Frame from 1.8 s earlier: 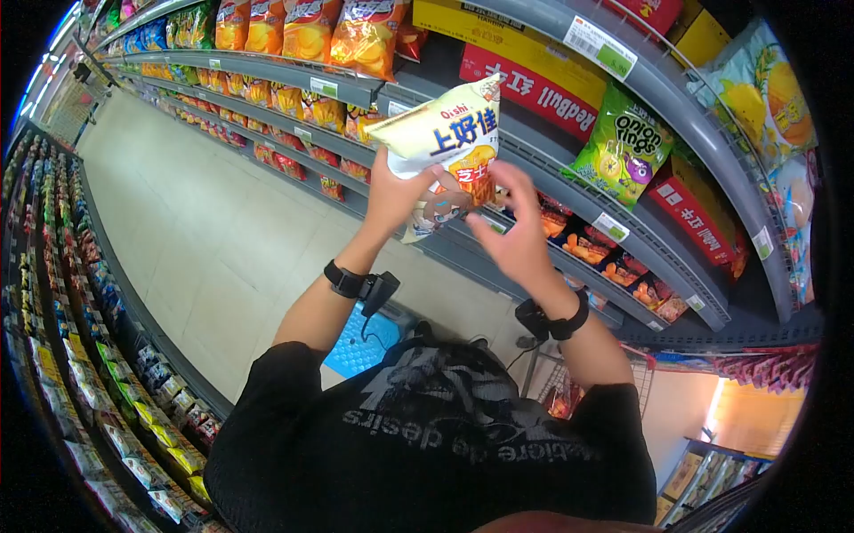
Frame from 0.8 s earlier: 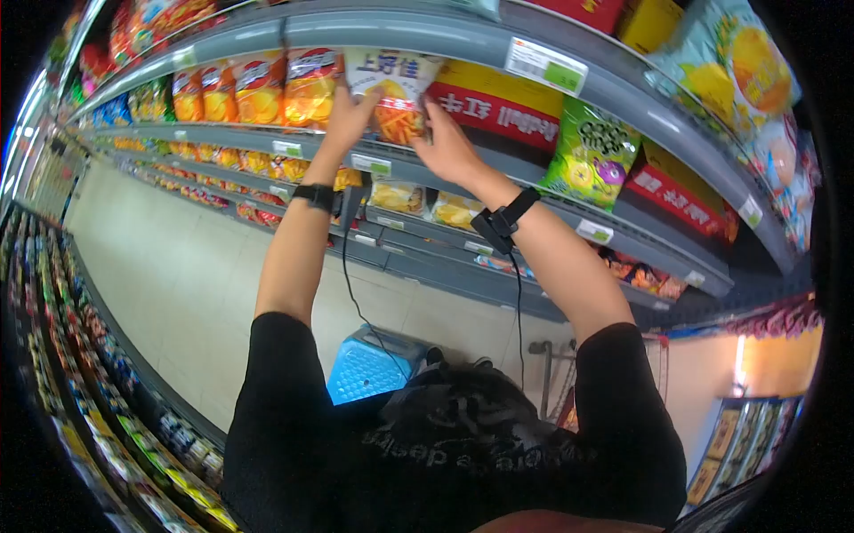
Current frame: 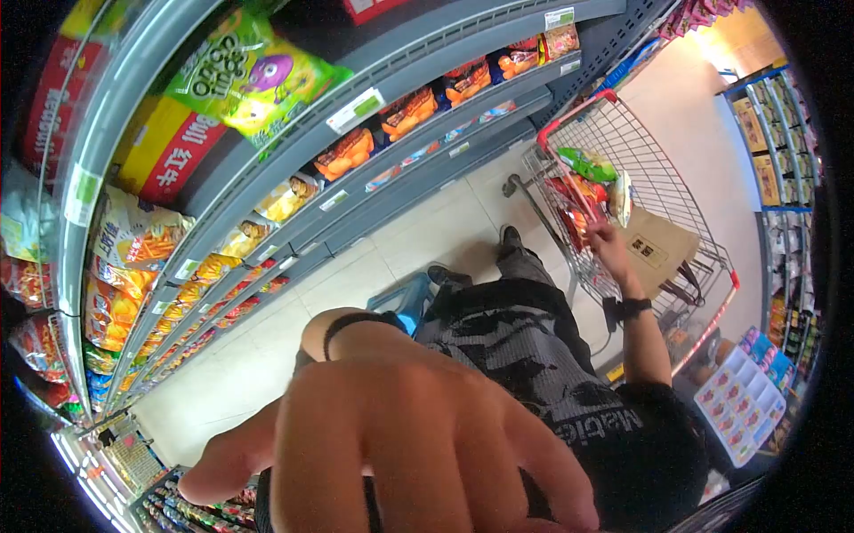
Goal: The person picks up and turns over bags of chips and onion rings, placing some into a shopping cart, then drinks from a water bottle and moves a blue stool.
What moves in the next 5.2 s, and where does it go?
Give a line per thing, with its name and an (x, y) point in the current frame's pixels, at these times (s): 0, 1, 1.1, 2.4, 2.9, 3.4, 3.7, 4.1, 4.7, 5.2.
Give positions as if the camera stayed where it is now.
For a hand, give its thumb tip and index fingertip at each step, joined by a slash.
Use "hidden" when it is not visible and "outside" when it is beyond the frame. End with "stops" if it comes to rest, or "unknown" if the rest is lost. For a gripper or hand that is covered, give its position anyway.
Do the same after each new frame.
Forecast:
green onion rings bag: (588, 165) (588, 165) (588, 165) (556, 105) (488, 133) (361, 243) (381, 241) (394, 224) (360, 223) (378, 217)
right hand: (588, 234)/(585, 232) (595, 158)/(589, 159) (592, 157)/(586, 160) (595, 149)/(586, 120) (551, 222)/(538, 191) (434, 285)/(413, 256) (394, 274)/(379, 218) (399, 237)/(390, 196) (382, 259)/(363, 189) (373, 227)/(372, 194)

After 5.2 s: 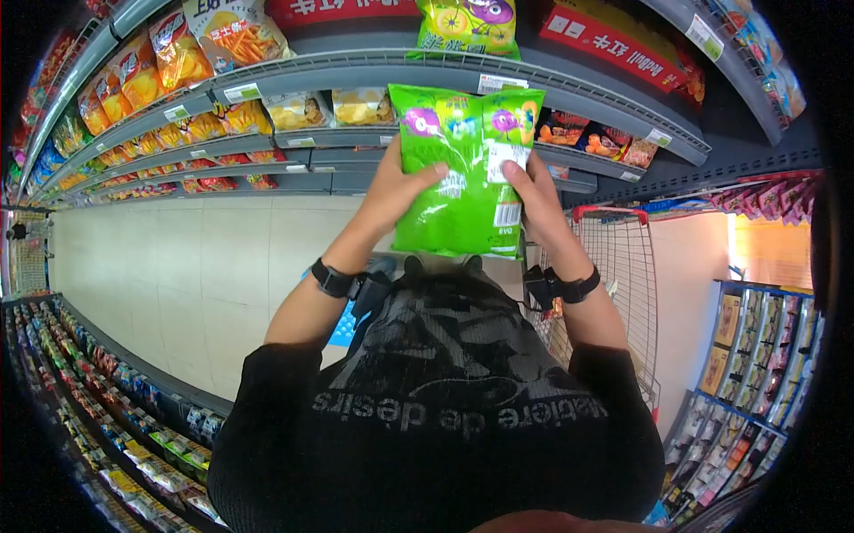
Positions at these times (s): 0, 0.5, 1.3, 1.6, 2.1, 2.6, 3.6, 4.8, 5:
green onion rings bag: (462, 171) (455, 176) (490, 153) (564, 96) (577, 28) (585, 36) (594, 36) stops
green onion rings bag: (467, 24) (467, 24) (467, 24) (467, 24) (471, 2) (478, 2) stops
left hand: (445, 165)/(430, 134) (431, 151)/(433, 146) (473, 165)/(463, 126) (493, 76)/(475, 40) outside outside (424, 229)/(424, 231) (472, 295)/(466, 289) (467, 297)/(463, 290)
right hand: (503, 164)/(500, 145) (488, 167)/(480, 158) (524, 171)/(546, 128) (599, 112)/(603, 95) (605, 24)/(615, 17) (618, 38)/(611, 36) (610, 303)/(607, 303) (571, 282)/(565, 281) (577, 283)/(570, 283)

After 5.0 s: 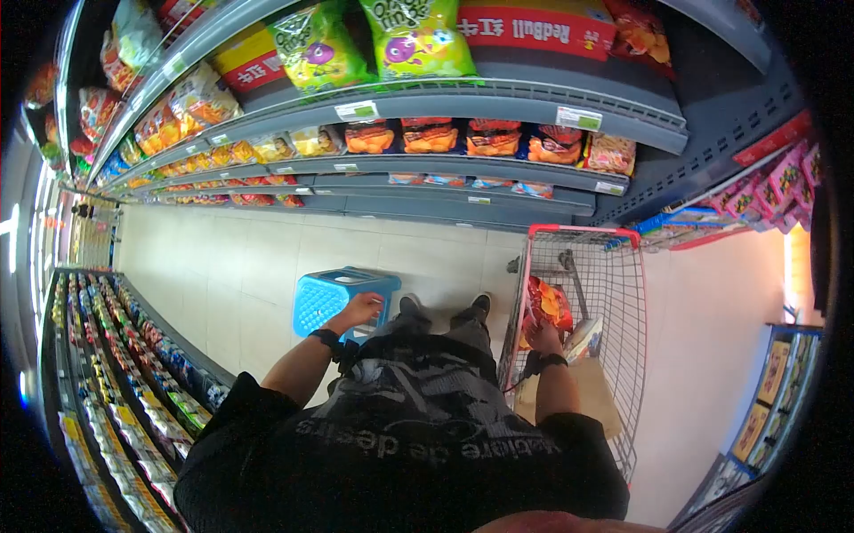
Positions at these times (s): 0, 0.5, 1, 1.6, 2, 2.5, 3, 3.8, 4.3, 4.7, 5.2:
red Oishi potato chip bag: (548, 304) (561, 255) (284, 297) (254, 298) (303, 277) (447, 208) (563, 266) (631, 185) (655, 64) (671, 66) (668, 62)
left hand: (380, 307)/(383, 302) (358, 316)/(362, 312) (253, 312)/(280, 304) (231, 311)/(229, 289) (266, 291)/(265, 255) (432, 271)/(410, 201) (548, 262)/(556, 233) (625, 216)/(626, 160) (648, 97)/(645, 58) (668, 75)/(667, 57) (665, 55)/(651, 33)
right hand: (543, 316)/(535, 315) (560, 269)/(563, 261) (297, 324)/(299, 320) (252, 345)/(263, 295) (296, 304)/(317, 263) (428, 297)/(459, 248) (591, 314)/(593, 270) (623, 273)/(656, 242) (685, 108)/(702, 96) (717, 149)/(730, 135) (618, 347)/(618, 346)

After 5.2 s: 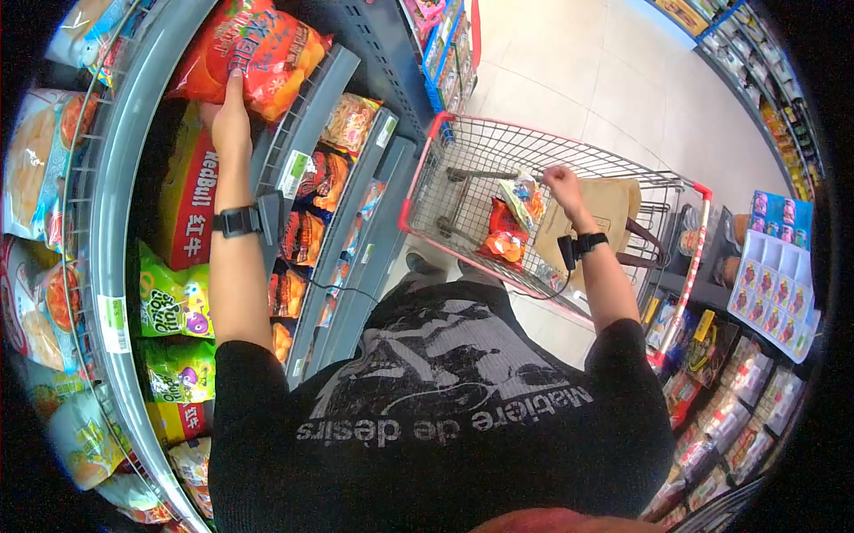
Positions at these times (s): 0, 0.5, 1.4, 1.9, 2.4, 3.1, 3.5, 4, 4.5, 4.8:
red Oishi potato chip bag: (254, 56) (250, 61) (239, 79) stops
cream Oishi cheese stick bag: (524, 200) (524, 200) (522, 187) (420, 226) (325, 447) (315, 442) (309, 442) (306, 447) (280, 458) (299, 462)
left hand: (235, 72)/(218, 72) (247, 90)/(228, 92) (233, 375)/(215, 370) (341, 398)/(331, 386) (308, 456)/(317, 433) (314, 460)/(301, 439) (309, 457)/(292, 440) (305, 470)/(284, 451) (301, 468)/(275, 464) (302, 466)/(290, 452)
right hand: (544, 174)/(544, 172) (530, 218)/(530, 225) (526, 187)/(514, 193) (453, 236)/(447, 221) (354, 448)/(348, 444) (327, 446)/(311, 419) (322, 448)/(303, 421) (313, 442)/(305, 419) (299, 462)/(278, 442) (295, 465)/(270, 441)

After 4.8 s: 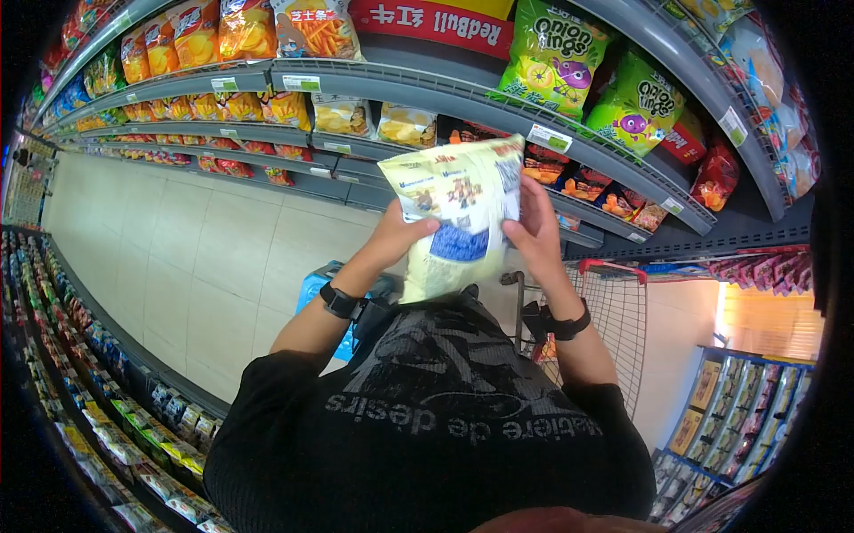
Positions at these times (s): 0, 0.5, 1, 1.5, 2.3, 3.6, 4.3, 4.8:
cream Oishi cheese stick bag: (456, 217) (468, 210) (461, 223) (459, 226) (440, 181) (432, 19) stops
left hand: (439, 219)/(433, 191) (458, 215)/(441, 176) (448, 192)/(446, 182) (445, 191)/(446, 186) (424, 178)/(414, 153) (405, 82)/(388, 44) (488, 268)/(490, 264) (532, 305)/(531, 300)
right hand: (501, 225)/(516, 181) (491, 217)/(504, 187) (491, 211)/(489, 199) (492, 205)/(475, 206) (480, 194)/(493, 153) (500, 140)/(510, 108) (584, 374)/(581, 371) (573, 354)/(564, 358)

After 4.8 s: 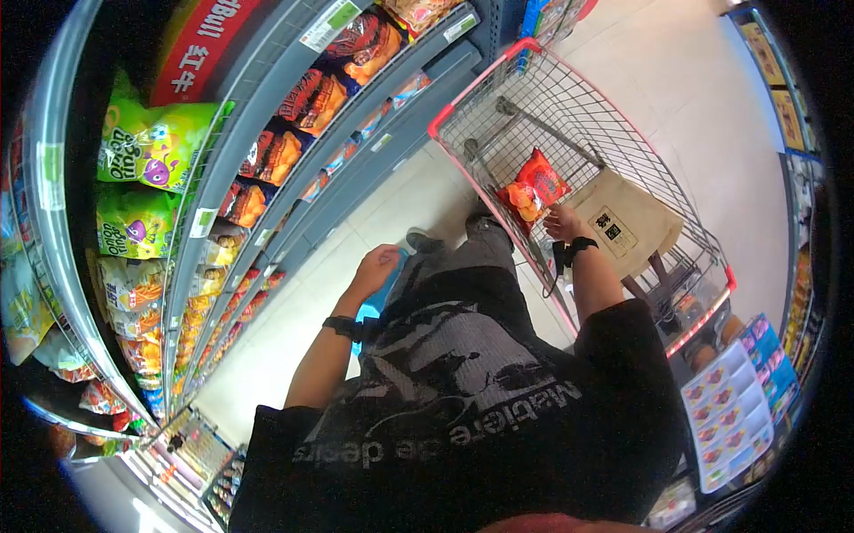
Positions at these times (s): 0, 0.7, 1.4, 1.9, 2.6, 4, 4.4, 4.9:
red Oishi potato chip bag: (534, 187) (529, 187) (474, 167) (306, 285) (290, 242) (218, 64) (188, 31) outside
left hand: (395, 259)/(397, 249) (398, 260)/(398, 252) (350, 259)/(359, 248) (264, 298)/(276, 270) (297, 312)/(256, 263) (236, 179)/(182, 117) (178, 80)/(150, 69) (197, 37)/(174, 45)
right hand: (549, 204)/(546, 212) (517, 224)/(520, 225) (486, 220)/(491, 226) (335, 344)/(325, 315) (318, 319)/(299, 281) (254, 196)/(215, 112) (393, 147)/(385, 119) (601, 273)/(601, 270)

